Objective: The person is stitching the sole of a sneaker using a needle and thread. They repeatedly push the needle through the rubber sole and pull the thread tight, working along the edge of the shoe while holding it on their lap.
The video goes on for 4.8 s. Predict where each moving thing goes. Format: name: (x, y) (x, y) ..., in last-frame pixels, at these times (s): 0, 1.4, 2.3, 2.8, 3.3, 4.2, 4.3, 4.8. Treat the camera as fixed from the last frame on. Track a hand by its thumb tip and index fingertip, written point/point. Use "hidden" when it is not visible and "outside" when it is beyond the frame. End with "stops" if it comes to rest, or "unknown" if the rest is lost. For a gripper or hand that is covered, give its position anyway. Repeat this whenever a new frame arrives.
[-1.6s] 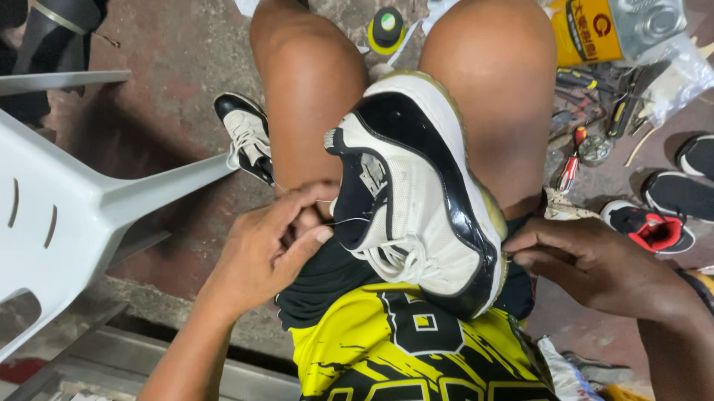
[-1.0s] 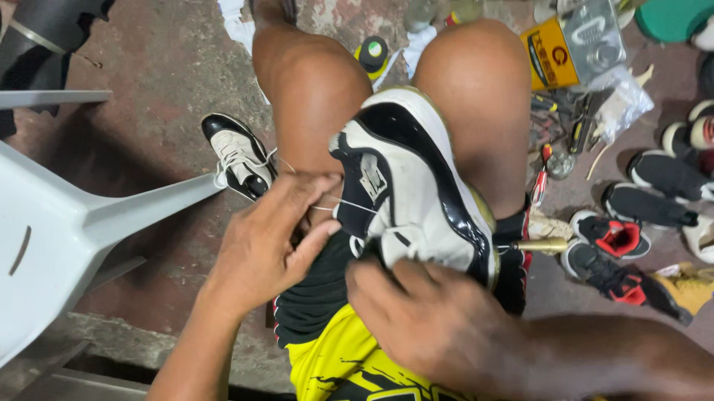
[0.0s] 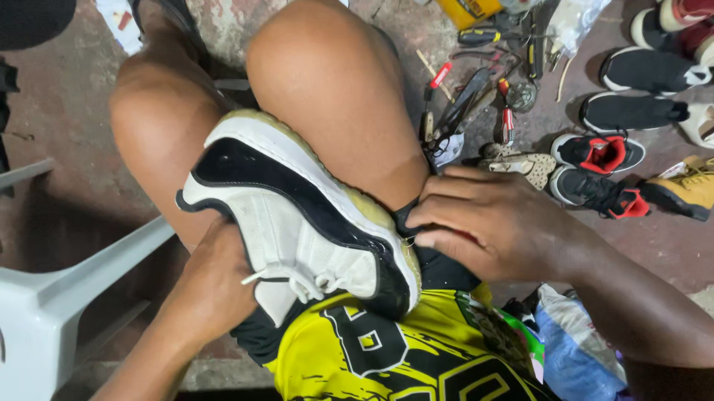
white and black sneaker: (303, 217) (286, 219) (293, 211) (284, 218) (280, 212) (283, 174) (285, 175) (279, 185)
wooden-handled stitching awl: (415, 235) hidden hidden hidden (481, 195) (458, 238) (468, 236) (547, 202)
white thread: (408, 241) (400, 244) (399, 240) (395, 229) (428, 223) (424, 237) (428, 237) (460, 226)
left hand: (284, 256)/(288, 218) (308, 254)/(310, 207) (303, 257)/(308, 213) (303, 267)/(310, 225) (259, 267)/(263, 227) (420, 217)/(418, 202) (423, 224)/(425, 198) (442, 261)/(449, 167)
right hand: (422, 243)/(413, 224) (422, 243)/(410, 232) (428, 239)/(416, 219) (409, 236)/(440, 219) (452, 213)/(519, 198) (430, 267)/(421, 246) (447, 256)/(440, 253) (514, 218)/(507, 222)

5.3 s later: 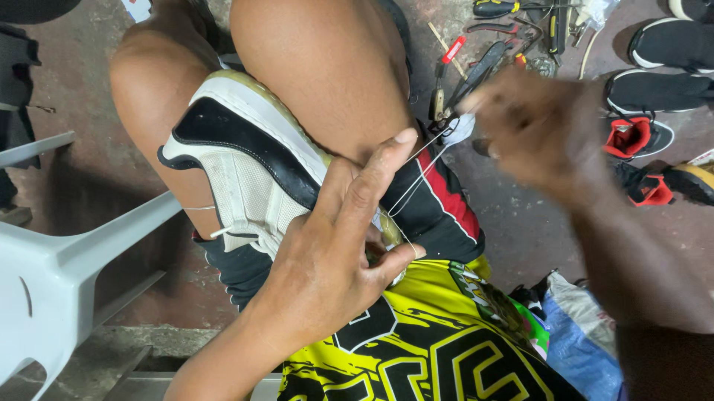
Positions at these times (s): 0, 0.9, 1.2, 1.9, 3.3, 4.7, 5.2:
white and black sneaker: (254, 167) (274, 193) (281, 196) (270, 187) (272, 206) (260, 177) (260, 190)
wooden-handled stitching awl: (499, 186) (453, 189) (428, 213) (416, 221) (438, 159) (392, 256) (376, 266)
white thread: (415, 178) (414, 199) (411, 214) (181, 201) (383, 224) (377, 262) (366, 272)
left hand: (420, 259)/(401, 133) (175, 242)/(158, 211) (228, 248)/(210, 256) (117, 196)/(104, 194) (243, 273)/(248, 233) (336, 274)/(328, 235) (327, 286)/(322, 246)
right hand: (484, 104)/(486, 104) (450, 209)/(423, 175) (397, 254)/(399, 184) (381, 256)/(384, 193) (427, 178)/(425, 196) (422, 264)/(391, 242) (403, 273)/(363, 255)

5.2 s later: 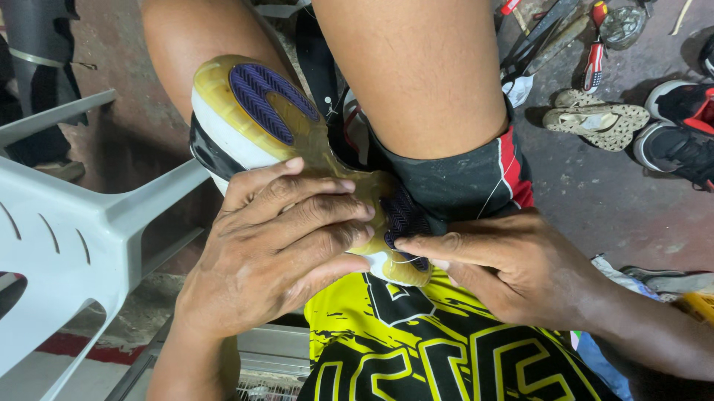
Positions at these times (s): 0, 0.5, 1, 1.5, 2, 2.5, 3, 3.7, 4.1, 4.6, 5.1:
white and black sneaker: (301, 167) (299, 164) (284, 149) (291, 151) (304, 160) (294, 179) (286, 179) (279, 179) (279, 177) (281, 171) (277, 165)
wooden-handled stitching awl: (417, 254) (414, 255) (433, 239) (423, 247) (412, 254) hidden hidden (388, 257) hidden hidden hidden
white thread: (406, 260) (403, 262) (403, 249) (401, 258) (402, 255) (406, 303) (455, 316) (438, 181) (438, 179) (440, 171) (440, 171)
left hand: (368, 274)/(365, 231) (376, 286)/(356, 244) (382, 276)/(370, 227) (376, 277)/(361, 235) (372, 273)/(351, 245) (359, 282)/(333, 262) (354, 279)/(325, 262) (350, 283)/(320, 261) (350, 282)/(319, 260) (352, 276)/(322, 252) (358, 274)/(325, 249)
right hand: (446, 263)/(405, 242) (444, 263)/(402, 247) (432, 251)/(408, 241) (466, 272)/(410, 240) (467, 257)/(405, 240) (521, 345)/(429, 316) (571, 343)/(520, 337) (434, 260)/(391, 247) (430, 269)/(384, 247) (434, 266)/(386, 244) (429, 268)/(391, 244)

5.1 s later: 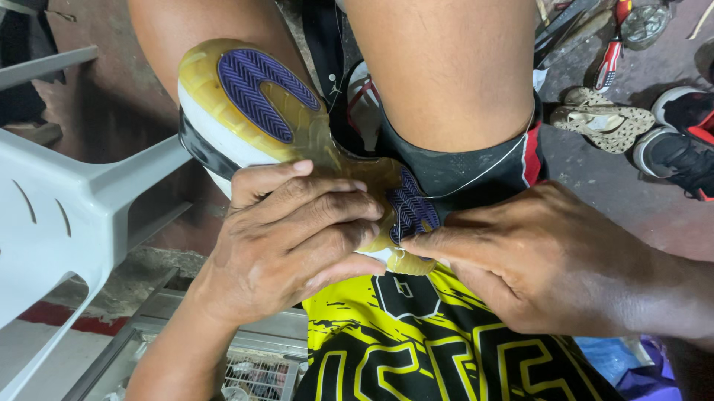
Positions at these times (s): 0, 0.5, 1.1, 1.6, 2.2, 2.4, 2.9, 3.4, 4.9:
white and black sneaker: (307, 154) (300, 137) (298, 127) (301, 112) (333, 139) (330, 146) (323, 143) (319, 139) (355, 151)
wooden-handled stitching awl: hidden hidden hidden hidden (500, 205) (484, 202) (458, 196) hidden hidden
white thread: (474, 179) (474, 179) (474, 179) (474, 179) (474, 179) (474, 179) (485, 157) (483, 156) (485, 202)
left hand: (385, 277)/(352, 248) (397, 266)/(382, 216) (408, 257)/(407, 197) (426, 247)/(429, 182) (263, 176)/(273, 156) (290, 209)/(304, 166) (315, 236)/(335, 191) (322, 223)/(336, 171) (335, 195)/(346, 149)
right hand: (455, 274)/(417, 247) (456, 265)/(429, 228) (468, 260)/(445, 227) (455, 234)/(454, 219) (490, 217)/(459, 194) (489, 210)/(459, 190) (499, 217)/(466, 188) (482, 208)/(462, 187) (465, 235)/(463, 193)

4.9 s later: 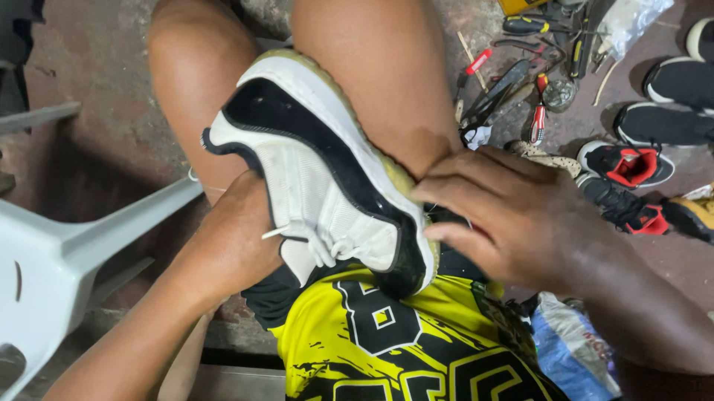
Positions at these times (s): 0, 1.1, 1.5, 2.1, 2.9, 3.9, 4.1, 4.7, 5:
white and black sneaker: (326, 180) (298, 186) (299, 184) (292, 182) (298, 155) (302, 138) (310, 134) stops
wooden-handled stitching awl: hidden (426, 209) (453, 199) (488, 186) (504, 197) (501, 205) (469, 209) (467, 223) (466, 229)
white thread: (437, 214) (428, 199) (430, 200) (440, 198) (485, 196) (458, 221) (446, 205) (490, 165) (452, 216)
left hand: (309, 220)/(318, 179) (307, 233)/(318, 190) (311, 221)/(316, 178) (291, 252)/(299, 200) (447, 223)/(457, 192) (453, 240)/(487, 146) (460, 240)/(486, 120) (465, 240)/(478, 113) (474, 236)/(481, 106)
right hand: (425, 246)/(419, 208) (443, 217)/(439, 203) (430, 221)/(444, 204) (448, 217)/(500, 197) (462, 221)/(517, 208) (478, 226)/(478, 233) (438, 227)/(450, 225) (597, 119)/(598, 117) (478, 236)/(461, 200)

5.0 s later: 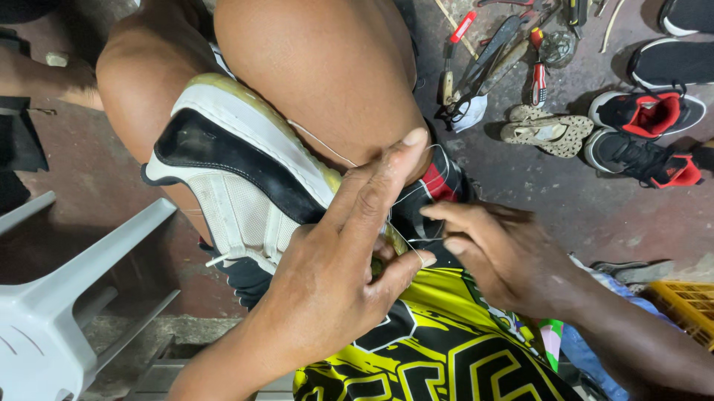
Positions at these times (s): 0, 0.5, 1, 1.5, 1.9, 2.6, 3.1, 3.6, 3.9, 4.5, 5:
white and black sneaker: (251, 173) (286, 200) (277, 182) (270, 175) (277, 192) (276, 195) (290, 192) (300, 195) (290, 186) (280, 199) (272, 209)
wooden-handled stitching awl: (444, 236) (461, 221) (430, 222) (430, 213) (473, 221) (521, 195) (483, 203) (440, 213) (445, 219) (503, 166) (431, 178)
white thread: (413, 236) (418, 208) (410, 207) (401, 197) (413, 214) (433, 218) (410, 216) (419, 215) (411, 210) (435, 210) (394, 229)
left hand: (429, 262)/(408, 130) (187, 235)/(202, 218) (221, 238)/(198, 253) (160, 204)/(142, 200) (233, 261)/(234, 216) (264, 245)/(258, 211) (231, 219)/(218, 223) (182, 232)/(188, 221) (263, 246)/(261, 226) (245, 267)/(251, 219) (260, 264)/(231, 191)
right hand: (459, 242)/(436, 207) (444, 250)/(427, 186) (381, 264)/(386, 196) (386, 259)/(383, 181) (446, 262)/(426, 165) (503, 203)/(496, 199) (503, 205)/(505, 149) (404, 261)/(409, 189) (412, 264)/(414, 203) (488, 180)/(479, 198) (411, 192)/(417, 210)

